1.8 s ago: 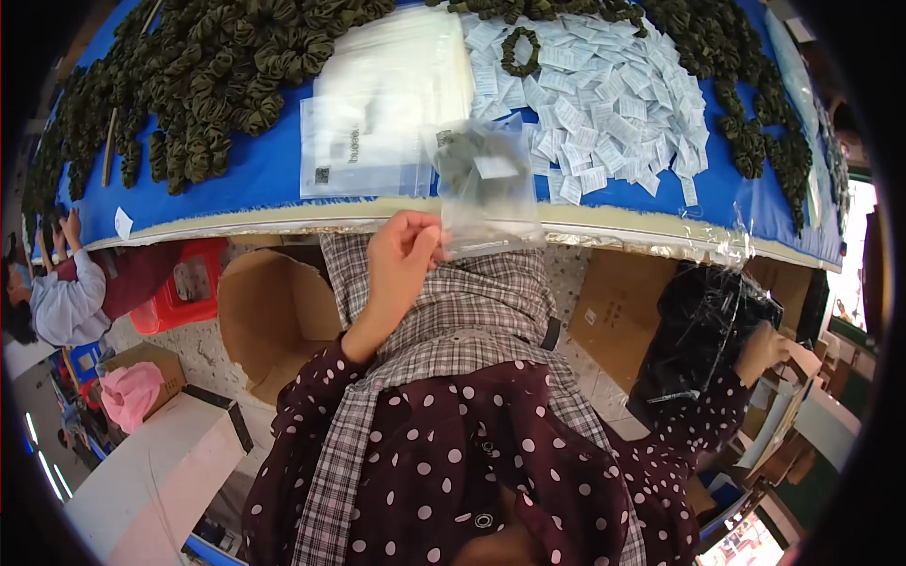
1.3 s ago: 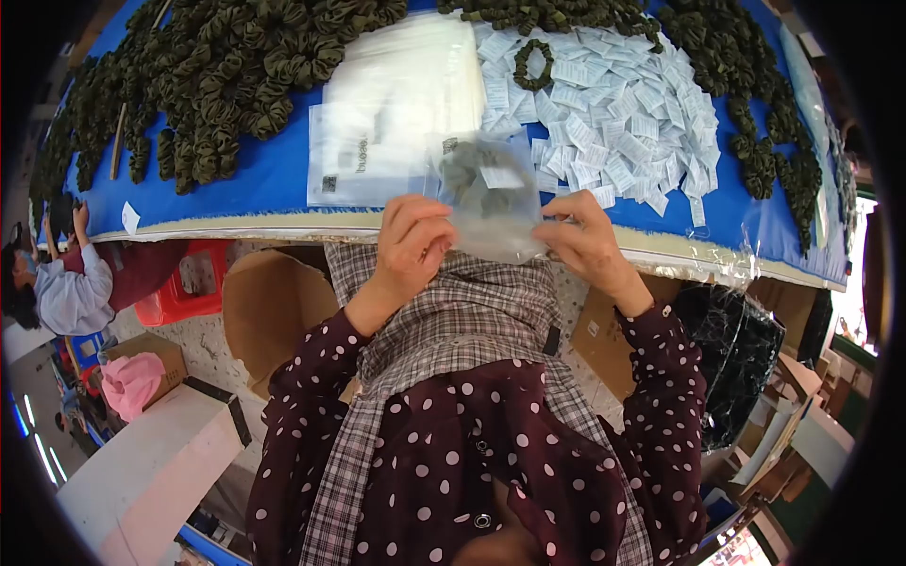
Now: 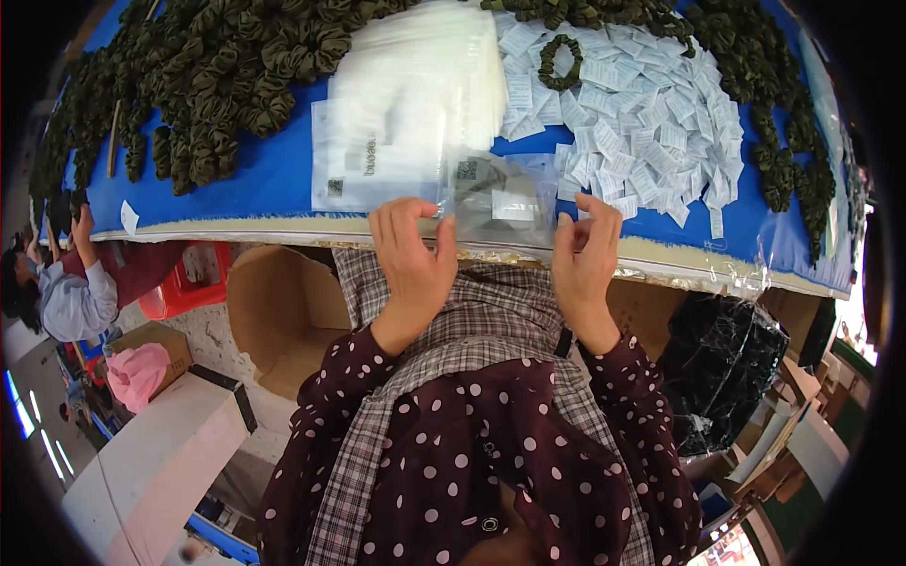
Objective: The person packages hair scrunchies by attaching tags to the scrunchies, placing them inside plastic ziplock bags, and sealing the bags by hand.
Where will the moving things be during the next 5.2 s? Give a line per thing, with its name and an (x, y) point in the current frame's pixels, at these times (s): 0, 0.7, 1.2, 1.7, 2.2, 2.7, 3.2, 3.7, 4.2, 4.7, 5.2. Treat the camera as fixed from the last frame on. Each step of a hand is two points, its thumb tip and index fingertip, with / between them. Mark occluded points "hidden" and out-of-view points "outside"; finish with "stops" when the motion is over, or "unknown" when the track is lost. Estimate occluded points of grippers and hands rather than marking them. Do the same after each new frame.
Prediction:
frosted plastic bag with scrunchie inside: (501, 202) (480, 188) (330, 325) stops
thin olive green scrunchie: (561, 62) (561, 62) (551, 56) (578, 94) (564, 75) (564, 75) (537, 69) hidden hidden hidden hidden
large olive green scrunchie: hidden hidden hidden hidden (380, 21) (426, 120) (417, 141) (447, 163) (482, 215) (460, 163) (444, 185)
small white paper tag: hidden hidden hidden hidden hidden hidden hidden (479, 164) (508, 223) (472, 168) (438, 188)
left hand: (456, 222)/(442, 201) (479, 221)/(455, 150) (257, 279)/(236, 241) outside (371, 28)/(349, 7) (409, 127)/(396, 100) (399, 149)/(392, 122) (438, 166)/(445, 134) (491, 223)/(481, 190) (416, 179)/(410, 166) (414, 184)/(407, 181)
right hand: (559, 221)/(568, 203) (517, 235)/(523, 197) (574, 41)/(583, 34) (588, 79)/(591, 75) (610, 66)/(615, 56) (571, 58)/(578, 47) (562, 85)/(567, 79) (482, 160)/(486, 153) (502, 208)/(505, 184) (475, 161)/(477, 130) (444, 178)/(435, 123)

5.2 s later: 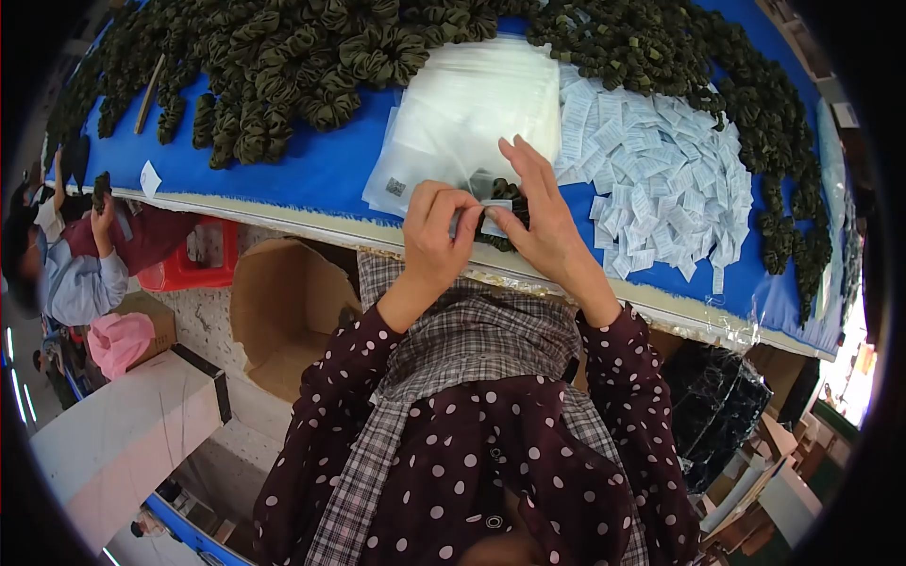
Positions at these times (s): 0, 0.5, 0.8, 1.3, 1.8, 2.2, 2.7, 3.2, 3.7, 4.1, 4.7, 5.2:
large olive green scrunchie: (503, 215) (558, 213) (562, 213) (556, 189) (558, 201) (528, 205) (549, 211) (553, 221) (553, 231) (589, 190) (536, 230) (533, 236)
small white paper tag: (497, 216) (573, 217) (575, 213) (570, 188) (571, 206) (566, 213) (559, 223) (558, 229) (561, 243) (554, 244) (543, 245) (536, 259)
frosted plastic bag with QR code: (442, 173) (531, 181) (543, 179) (554, 206) (559, 218) (538, 229) (552, 232) (555, 243) (553, 256) (602, 192) (537, 242) (532, 245)
left hand: (471, 208)/(467, 205) (521, 258)/(513, 210) (533, 256)/(524, 206) (520, 260)/(506, 205) (520, 262)/(511, 209) (512, 275)/(504, 231) (505, 281)/(508, 270) (499, 280)/(501, 271) (495, 281)/(510, 276) (544, 169)/(551, 166) (490, 274)/(491, 275) (481, 264)/(479, 258)
right hand: (503, 209)/(507, 158) (566, 224)/(598, 193) (568, 240)/(601, 210) (561, 225)/(602, 189) (578, 259)/(613, 208) (517, 246)/(524, 188) (521, 291)/(519, 288) (726, 321)/(724, 324) (603, 308)/(597, 301) (645, 217)/(652, 216) (584, 276)/(588, 279) (570, 264)/(574, 258)

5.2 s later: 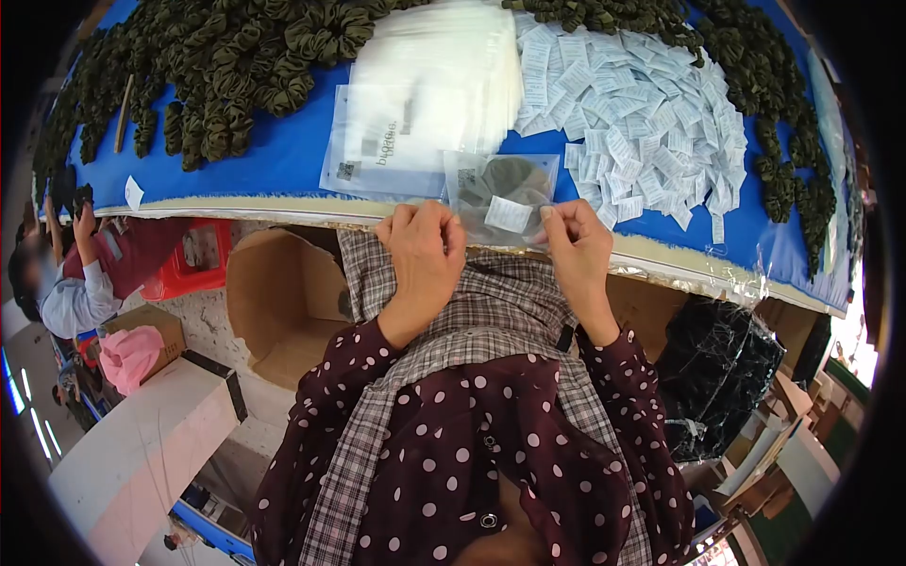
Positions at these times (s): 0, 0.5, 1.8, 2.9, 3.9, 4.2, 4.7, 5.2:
large olive green scrunchie: hidden hidden hidden (456, 178) (446, 149) (446, 151) (434, 180) (439, 198)
small white paper tag: hidden hidden hidden (486, 165) (465, 135) (465, 137) (435, 166) (428, 172)
frosted plastic bag with QR code: hidden hidden hidden (394, 127) (392, 134) (391, 134) (371, 135) (391, 151)
left hand: (450, 226)/(446, 220) (513, 240)/(494, 183) outside (465, 186)/(453, 143) (398, 157)/(392, 147) (390, 155)/(384, 151) (404, 163)/(402, 160) (405, 187)/(404, 179)
right hand: (547, 217)/(551, 211) (536, 224)/(554, 195) (597, 80)/(604, 73) (490, 170)/(494, 149) (464, 135)/(472, 133) (464, 138)/(474, 136) (434, 159)/(439, 120) (427, 183)/(406, 126)

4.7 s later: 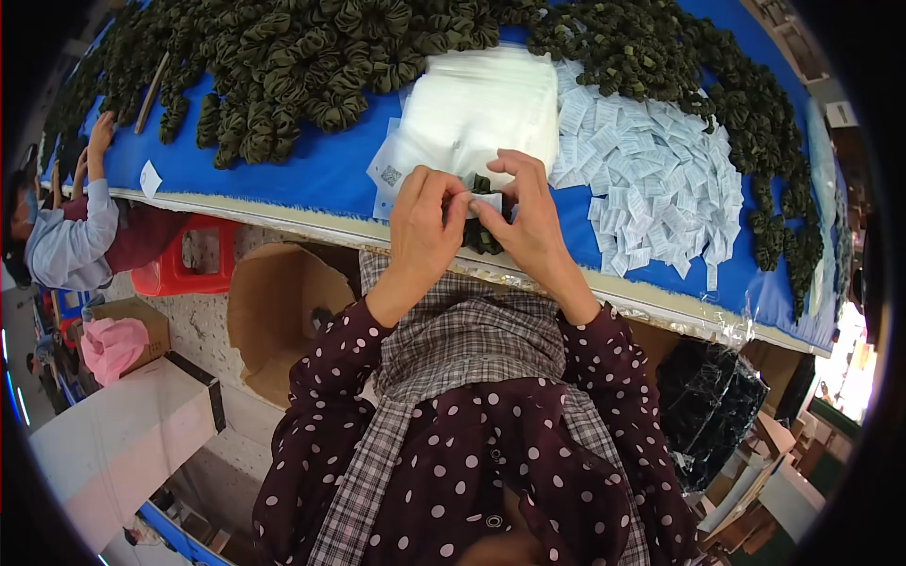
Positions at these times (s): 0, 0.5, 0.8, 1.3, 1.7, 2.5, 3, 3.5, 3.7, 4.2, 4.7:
large olive green scrunchie: (483, 219) (483, 236) (528, 241) (572, 244) (563, 253) (568, 244) (570, 246) (573, 251) (571, 251) (579, 232) (576, 229)
small white paper tag: (486, 207) (476, 211) (524, 222) (587, 236) (580, 246) (584, 231) (585, 225) (578, 217) (575, 210) (587, 184) hidden
frosted plastic bag with QR code: (436, 170) (453, 188) (471, 175) (558, 175) (543, 189) (551, 189) (550, 190) (548, 191) (543, 185) (556, 176) (571, 171)
left hand: (456, 200)/(456, 197) (454, 222)/(456, 215) (470, 229)/(439, 195) (533, 241)/(524, 193) (531, 251)/(531, 207) (523, 259)/(524, 222) (536, 243)/(544, 232) (547, 246)/(559, 233) (544, 240)/(556, 224) (541, 235)/(556, 210) (527, 217)/(545, 192)
right hand: (484, 200)/(494, 165) (474, 221)/(462, 165) (520, 229)/(525, 181) (579, 239)/(594, 201) (579, 245)/(587, 202) (578, 236)/(590, 199) (582, 229)/(595, 199) (580, 217)/(589, 198) (579, 216)/(588, 205) (589, 190)/(608, 186) (603, 212)/(598, 205)

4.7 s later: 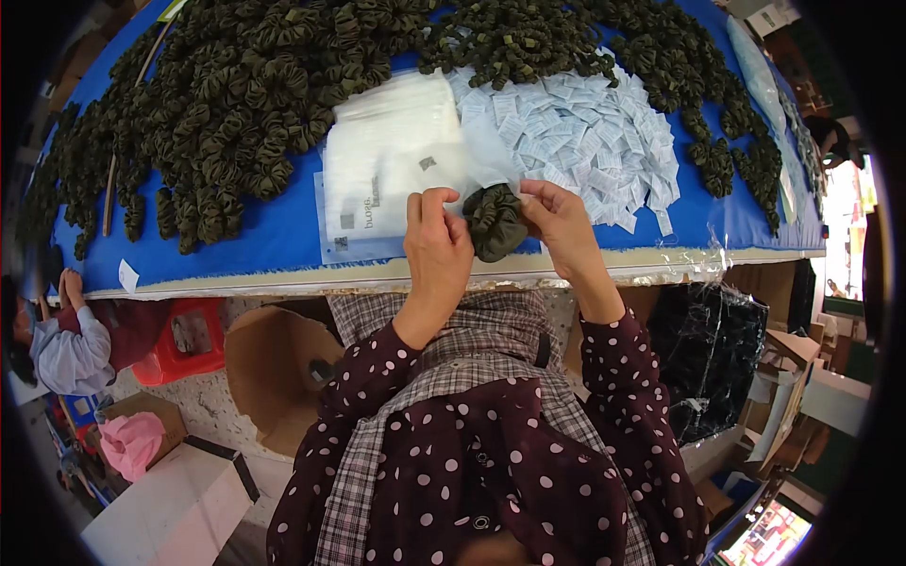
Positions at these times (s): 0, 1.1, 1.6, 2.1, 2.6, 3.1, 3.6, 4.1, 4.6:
large olive green scrunchie: (495, 222) (506, 136) (490, 206) (479, 204) (482, 211) (481, 221) (481, 226) (490, 221) (484, 226)
frosted plastic bag with QR code: (470, 173) (511, 152) (487, 213) (478, 209) (481, 224) (481, 231) (483, 241) (490, 224) (483, 233)
left hand: (447, 226)/(454, 199) (459, 151)/(469, 130) (468, 258)/(468, 228) (466, 263)/(444, 221) (448, 278)/(449, 257) (450, 274)/(449, 268) (441, 292)/(441, 278) (450, 251)/(454, 248) (448, 265)/(444, 263)
right hand: (517, 198)/(514, 193) (564, 159)/(563, 122) (505, 227)/(521, 193) (488, 228)/(498, 175) (489, 259)/(482, 242) (471, 288)/(470, 289) (732, 287)/(735, 285) (537, 246)/(534, 238) (533, 254)/(538, 249)

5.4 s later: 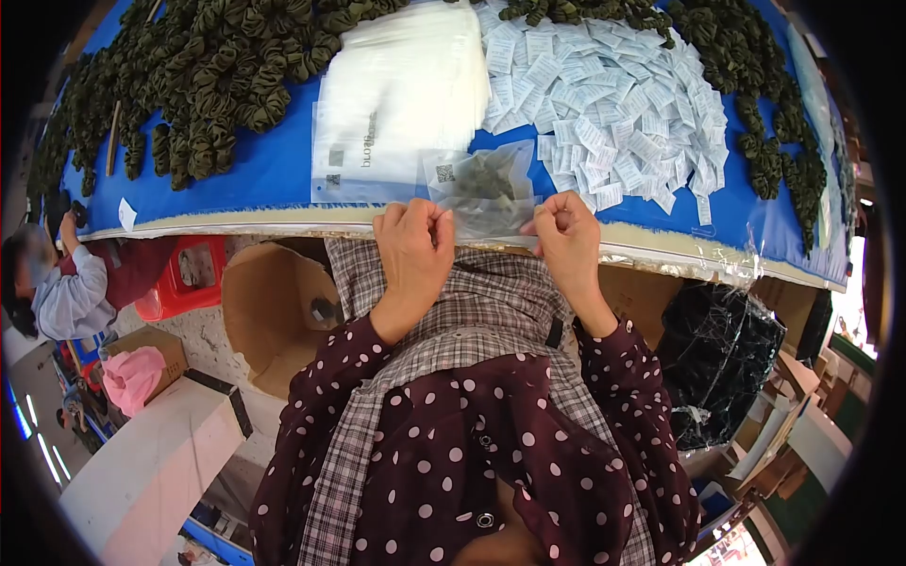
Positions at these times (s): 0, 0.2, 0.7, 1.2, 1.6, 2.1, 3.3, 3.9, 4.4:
frosted plastic bag with QR code: (481, 194) (485, 193) (489, 190) (480, 191) (492, 196) (493, 197) (486, 194) (494, 210) (499, 196)
left hand: (445, 222)/(438, 217) (444, 223)/(435, 210) (495, 241)/(471, 191) (421, 198)/(414, 158) (479, 184)/(507, 171) (475, 183)/(512, 175) (480, 174)/(507, 163) (442, 196)/(472, 177) (448, 221)/(455, 220)
right hand: (539, 213)/(543, 211) (548, 215)/(551, 207) (543, 219)/(552, 197) (534, 205)/(531, 211) (530, 212)/(531, 218) (529, 213)/(530, 219) (486, 236)/(491, 209) (551, 272)/(546, 265) (558, 221)/(557, 213)

